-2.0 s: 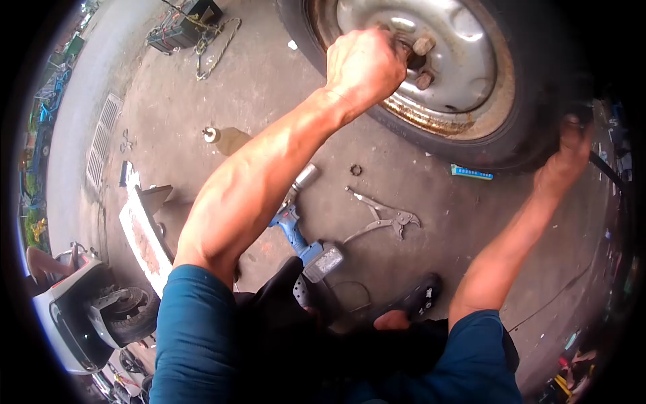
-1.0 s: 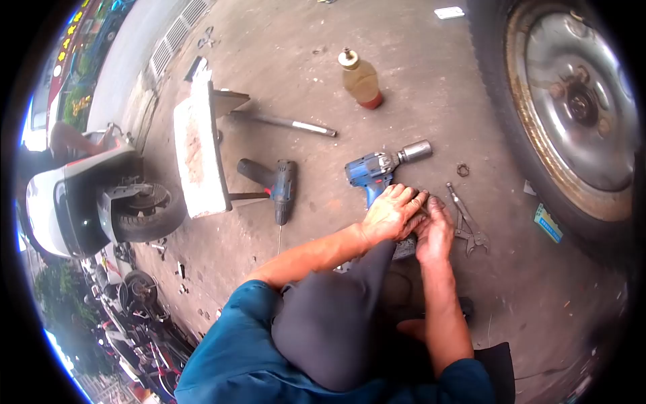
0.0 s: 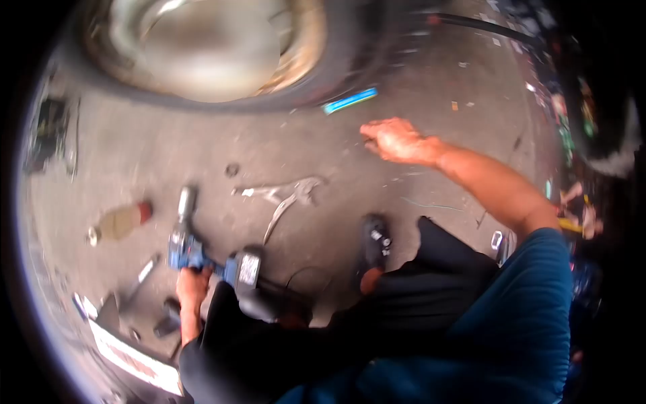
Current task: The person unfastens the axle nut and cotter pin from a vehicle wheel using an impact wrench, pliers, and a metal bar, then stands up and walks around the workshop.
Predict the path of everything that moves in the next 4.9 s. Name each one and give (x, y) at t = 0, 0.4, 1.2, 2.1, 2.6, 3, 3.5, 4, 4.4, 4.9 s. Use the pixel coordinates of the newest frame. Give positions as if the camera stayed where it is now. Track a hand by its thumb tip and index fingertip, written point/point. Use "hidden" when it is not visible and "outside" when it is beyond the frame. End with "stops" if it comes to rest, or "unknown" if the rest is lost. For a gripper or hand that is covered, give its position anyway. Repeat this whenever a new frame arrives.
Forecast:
thin bent wire pin: hidden hidden hidden (421, 176) (381, 171) (273, 126) (213, 181) (198, 210) hidden hidden
left hand: (210, 266)/(200, 272) (253, 181)/(252, 161) (384, 213)/(387, 206) (406, 186)/(406, 202) (368, 179)/(372, 195) (245, 136)/(293, 181) (202, 191)/(219, 208) (203, 215)/(197, 205) (194, 222)/(191, 216) (177, 210)/(177, 196)
right hand: (370, 146)/(370, 137) (387, 181)/(391, 176) (389, 215)/(389, 210) (444, 168)/(423, 170) (403, 161)/(383, 158) (307, 86)/(270, 112) (226, 146)/(215, 148) (195, 194)/(197, 189) (187, 205)/(196, 199) (186, 198)/(192, 190)

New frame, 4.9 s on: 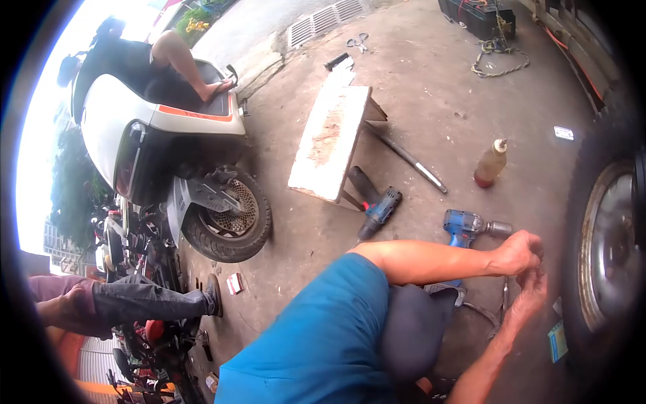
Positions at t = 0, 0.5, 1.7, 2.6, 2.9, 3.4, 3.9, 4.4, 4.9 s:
thin bent wire pin: hidden hidden hidden (542, 270) (560, 274) (606, 241) (609, 250) (596, 255) (616, 234)
left hand: (535, 264)/(538, 258) (542, 253)/(538, 266) (548, 278)/(553, 280) (543, 276)/(543, 274) (561, 278)/(562, 278) (604, 239)/(600, 242) (606, 246)/(604, 248) (593, 251)/(590, 255) (613, 228)/(612, 229)
right hand: (536, 265)/(533, 262) (549, 271)/(547, 266) (561, 284)/(556, 270) (555, 276)/(549, 267) (567, 284)/(564, 275) unknown

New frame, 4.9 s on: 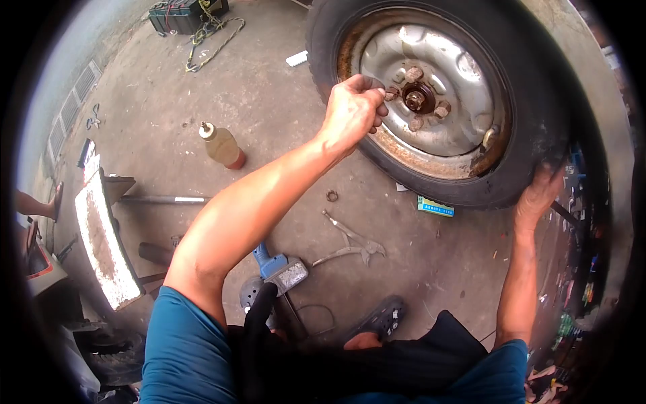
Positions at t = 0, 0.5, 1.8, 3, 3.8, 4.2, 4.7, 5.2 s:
blue cordless impact wrench: (264, 258) (264, 258) (264, 258) (361, 159) (366, 160) (361, 153) (365, 148) (366, 150)
thin bent wire pin: (393, 94) (392, 91) (305, 235) stops
left hand: (383, 92)/(384, 94) (386, 90)/(388, 92) (251, 244)/(238, 242) (368, 191)/(371, 193) (377, 184)/(376, 179) (369, 180)/(365, 169) (369, 180)/(368, 166) (368, 181)/(370, 160)
right hand: (546, 160)/(563, 149) (549, 191)/(553, 170) (414, 256)/(422, 234) (407, 101)/(393, 101) (425, 110)/(390, 102) (526, 207)/(536, 204) (543, 190)/(537, 169) (542, 190)/(536, 169)

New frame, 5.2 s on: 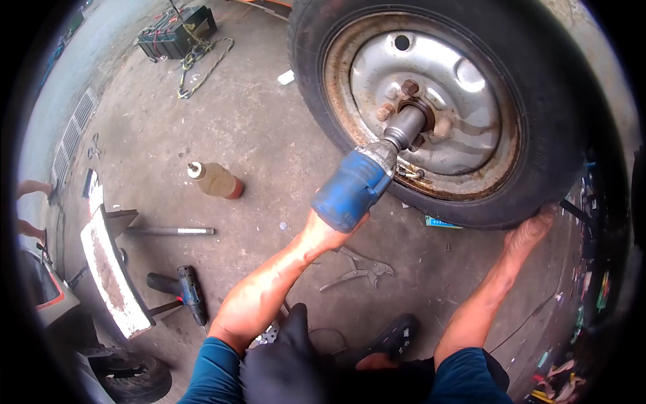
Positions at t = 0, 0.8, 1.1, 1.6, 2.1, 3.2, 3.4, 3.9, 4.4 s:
blue cordless impact wrench: (359, 182) (359, 182) (356, 185) (268, 275) stops
thin bent wire pin: (310, 261) (310, 261) (310, 261) (310, 261) (310, 261) (310, 261) (309, 262) (306, 264) (310, 226)
left hand: (365, 212)/(366, 190) (367, 209)/(363, 194) (365, 212)/(363, 192) (268, 273)/(275, 265) (271, 273)/(274, 277) (295, 277)/(289, 274) (289, 276)/(283, 265) (298, 263)/(301, 260) (302, 223)/(302, 226)
right hand: (555, 211)/(548, 179) (539, 215)/(546, 214) (406, 117)/(383, 124) (551, 211)/(575, 213) (425, 211)/(437, 206) (319, 267)/(318, 263) (321, 268)/(322, 264) (314, 267)/(312, 268) (330, 246)/(330, 249)

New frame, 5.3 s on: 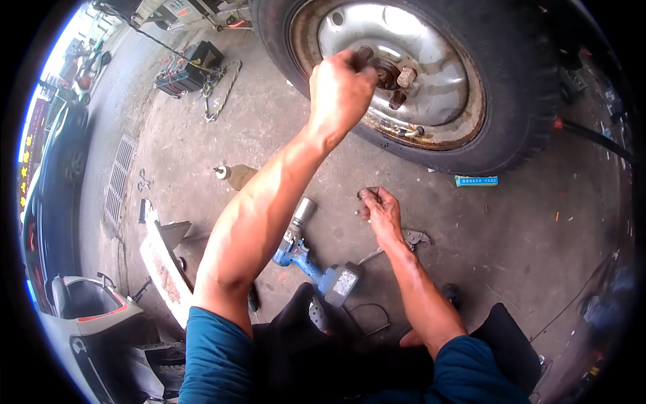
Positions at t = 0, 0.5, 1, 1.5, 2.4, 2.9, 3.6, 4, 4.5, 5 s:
left hand: (368, 69)/(363, 68) (384, 73)/(376, 76) (365, 99)/(354, 85) (268, 248)/(263, 243) (265, 290)/(259, 286) (259, 286)/(248, 279) (297, 259)/(292, 252) (306, 266)/(301, 260) (305, 224)/(301, 217) (378, 113)/(377, 107)
right hand: (363, 190)/(362, 195) (385, 155)/(381, 160) (402, 151)/(408, 146) (397, 249)/(396, 227) (359, 303)/(357, 275) (315, 273)/(316, 259) (367, 190)/(367, 191) (368, 188)/(367, 191) (460, 103)/(501, 95) (345, 139)/(354, 47)

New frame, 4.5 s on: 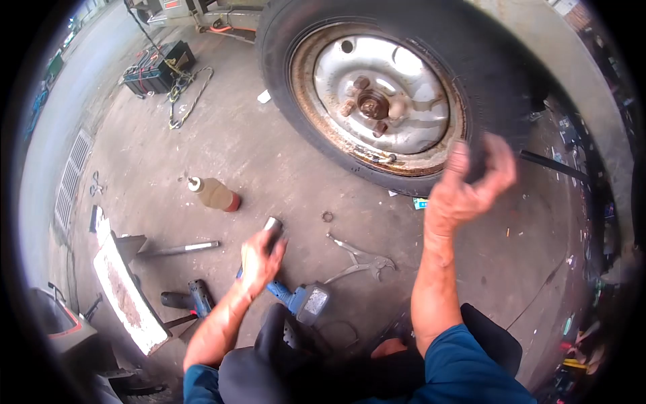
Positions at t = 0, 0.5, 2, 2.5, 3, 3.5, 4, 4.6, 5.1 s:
left hand: (282, 243)/(278, 235) (370, 139)/(366, 134) unknown
right hand: (458, 140)/(488, 136) (384, 161)/(418, 90) unknown

